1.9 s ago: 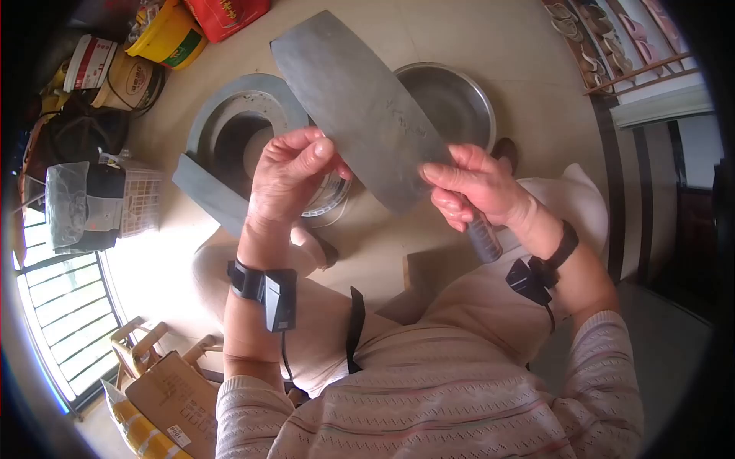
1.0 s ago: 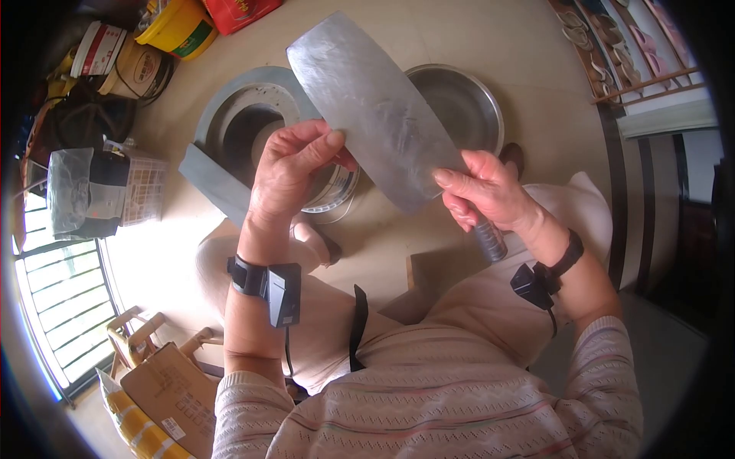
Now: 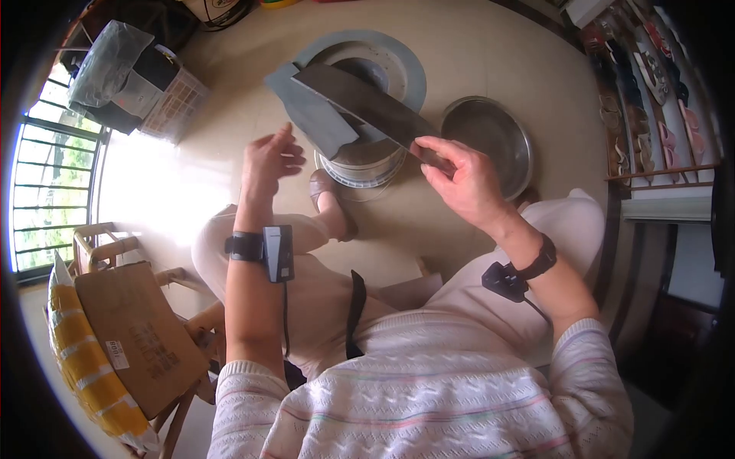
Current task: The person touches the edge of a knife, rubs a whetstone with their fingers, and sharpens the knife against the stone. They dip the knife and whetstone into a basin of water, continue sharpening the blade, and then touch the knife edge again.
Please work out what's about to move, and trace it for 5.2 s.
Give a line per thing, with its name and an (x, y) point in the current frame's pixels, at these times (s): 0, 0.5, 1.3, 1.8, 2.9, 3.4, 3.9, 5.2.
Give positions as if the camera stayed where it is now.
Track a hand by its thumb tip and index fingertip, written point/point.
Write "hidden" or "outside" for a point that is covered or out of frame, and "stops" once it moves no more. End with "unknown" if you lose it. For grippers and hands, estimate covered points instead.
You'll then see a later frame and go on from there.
steel cleaver: (373, 109) (385, 122) (352, 172) (360, 179) (348, 147) (348, 158) (347, 156) (358, 193)
left hand: (289, 125)/(295, 141) (321, 140)/(330, 157) (326, 178)/(336, 143) (323, 184)/(347, 147) (308, 145)/(333, 113) (317, 149)/(329, 120) (308, 151)/(330, 120) (315, 188)/(345, 155)
right hand: (427, 166)/(419, 145) (435, 188)/(427, 167) (399, 233)/(381, 178) (403, 249)/(386, 193) (388, 213)/(377, 153) (389, 231)/(375, 171) (390, 236)/(375, 173) (398, 268)/(383, 205)

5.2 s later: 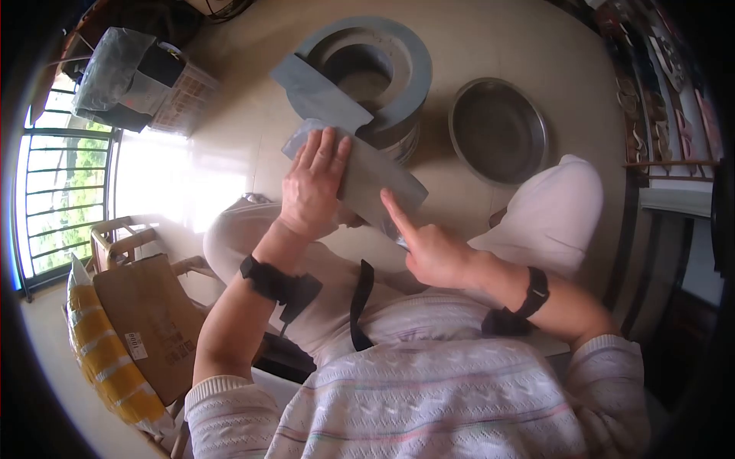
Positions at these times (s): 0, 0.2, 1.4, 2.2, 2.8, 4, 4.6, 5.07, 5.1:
steel cleaver: (363, 176) (343, 142) (350, 146) (355, 154) (343, 140) (342, 135) (356, 162) (352, 153) (348, 143)
left hand: (320, 171)/(349, 138) (302, 138)/(327, 105) (306, 141)/(335, 107) (311, 147)/(340, 115) (307, 134)/(328, 102) (307, 127)/(326, 99) (318, 154)/(338, 126) (314, 140)/(334, 113) (313, 135)/(332, 108)
right hand: (404, 250)/(389, 187) (385, 218)/(368, 152) (394, 218)/(378, 154) (400, 233)/(384, 168) (386, 215)/(369, 153) (385, 218)/(369, 153) (400, 235)/(381, 170) (391, 226)/(376, 162) (388, 223)/(373, 159)

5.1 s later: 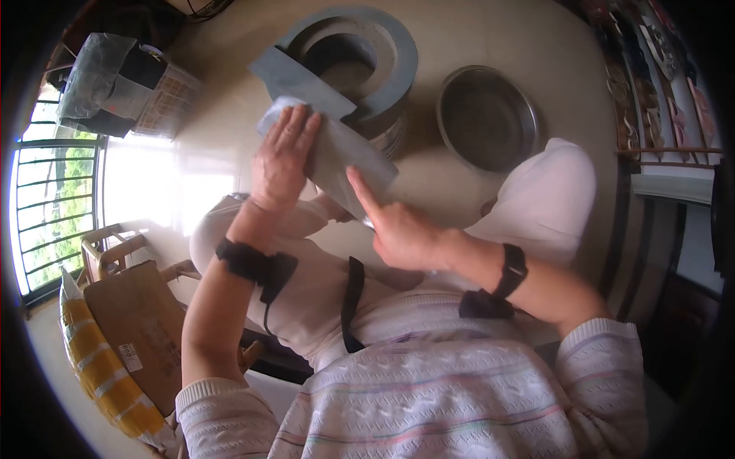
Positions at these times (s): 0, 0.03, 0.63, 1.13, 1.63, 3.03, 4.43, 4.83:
steel cleaver: (334, 154) (330, 144) (336, 158) (333, 151) (323, 130) (322, 132) (371, 168) (472, 150)
left hand: (295, 142)/(315, 112) (293, 137)/(312, 107) (294, 150)/(317, 118) (295, 144)/(317, 113) (292, 123)/(304, 95) (301, 128)/(307, 96) (333, 160)/(362, 134) (395, 127)/(394, 128)
right hand: (379, 229)/(360, 162) (375, 225)/(357, 160) (386, 238)/(365, 171) (379, 237)/(361, 170) (371, 205)/(347, 140) (377, 210)/(353, 141) (434, 240)/(413, 190) (494, 200)/(494, 213)

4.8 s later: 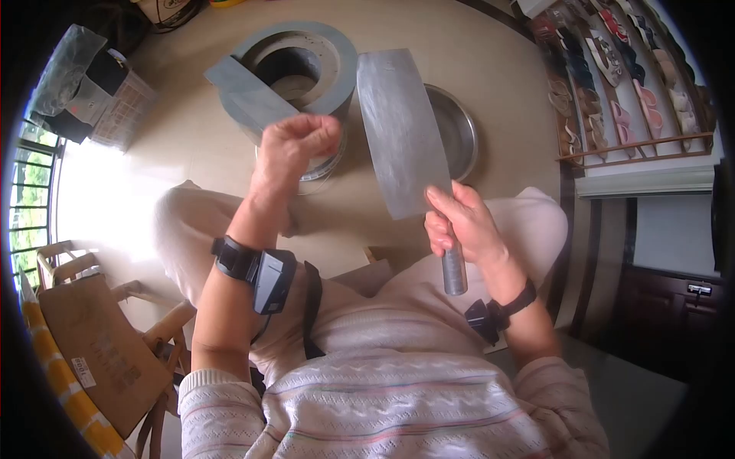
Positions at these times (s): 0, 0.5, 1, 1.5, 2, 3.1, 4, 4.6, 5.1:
steel cleaver: (407, 143) (378, 147) (376, 146) (381, 137) (392, 135) (450, 149) (457, 111) (478, 94) (529, 99)
flat gray whetstone: (253, 98) (253, 98) (253, 98) (253, 98) (253, 98) (253, 98) (253, 98) (249, 90) (429, 80)
left hand: (335, 125)/(334, 127) (344, 133)/(351, 144) (340, 139)/(355, 146) (352, 139)/(350, 151) (356, 138)/(357, 143) (408, 137)/(395, 134) (307, 59)/(300, 47) (265, 89)/(237, 48) (427, 97)/(431, 57)
right hand: (431, 188)/(432, 202) (419, 191)/(424, 211) (421, 191)/(426, 213) (412, 184)/(414, 201) (421, 180)/(426, 199) (447, 163)/(448, 168) (464, 134)/(465, 144) (483, 118)/(484, 129) (531, 118)/(527, 126)

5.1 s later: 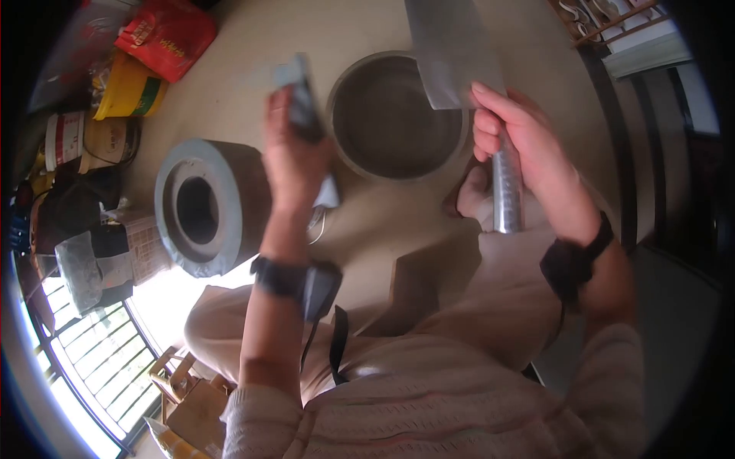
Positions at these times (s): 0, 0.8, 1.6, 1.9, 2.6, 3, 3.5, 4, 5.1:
steel cleaver: (455, 52) (459, 68) (340, 65) (276, 143) (261, 135) (266, 132) (265, 125) (252, 156) (261, 204)
flat gray whetstone: (305, 124) (373, 120) (209, 162) (209, 179) (211, 191) (233, 191) (214, 177) (205, 201) (156, 228)
left hand: (325, 137)/(290, 89) (386, 143)/(371, 113) (236, 175)/(193, 152) (237, 189)/(194, 171) (217, 228)/(186, 186) (200, 191)/(213, 161) (206, 189)/(214, 157) (245, 222)/(208, 197) (272, 160)/(269, 129)
right hand: (476, 86)/(477, 102) (482, 93)/(479, 106) (371, 97)/(387, 113) (309, 174)/(322, 175) (294, 163)/(313, 167) (300, 162)/(316, 167) (296, 149)/(312, 154) (284, 182)/(302, 186) (281, 227)/(298, 231)

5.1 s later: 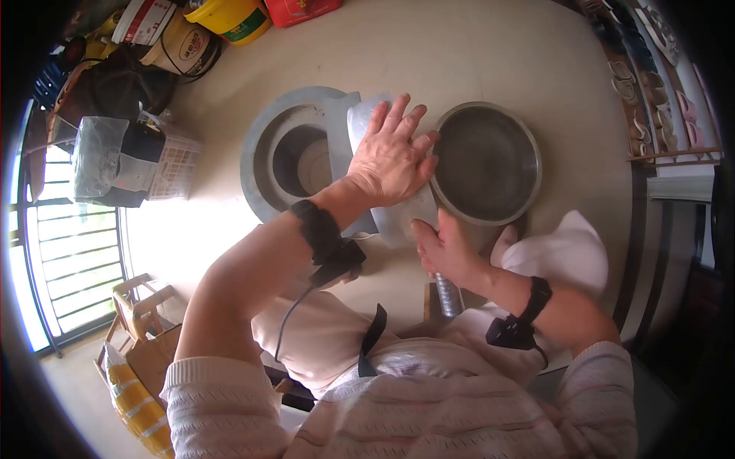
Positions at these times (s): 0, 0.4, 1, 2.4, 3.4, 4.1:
steel cleaver: (399, 189) (393, 174) (389, 161) (381, 139) (384, 156) (372, 130)
left hand: (429, 158)/(434, 132) (419, 145)/(426, 126) (410, 128)/(405, 118) (401, 108)/(398, 103) (403, 125)/(399, 118) (391, 99)/(387, 94)
right hand: (412, 219)/(420, 228) (408, 209)/(419, 218) (407, 202)/(414, 223) (399, 174)/(411, 198) (403, 194)/(412, 217) (390, 165)/(404, 186)

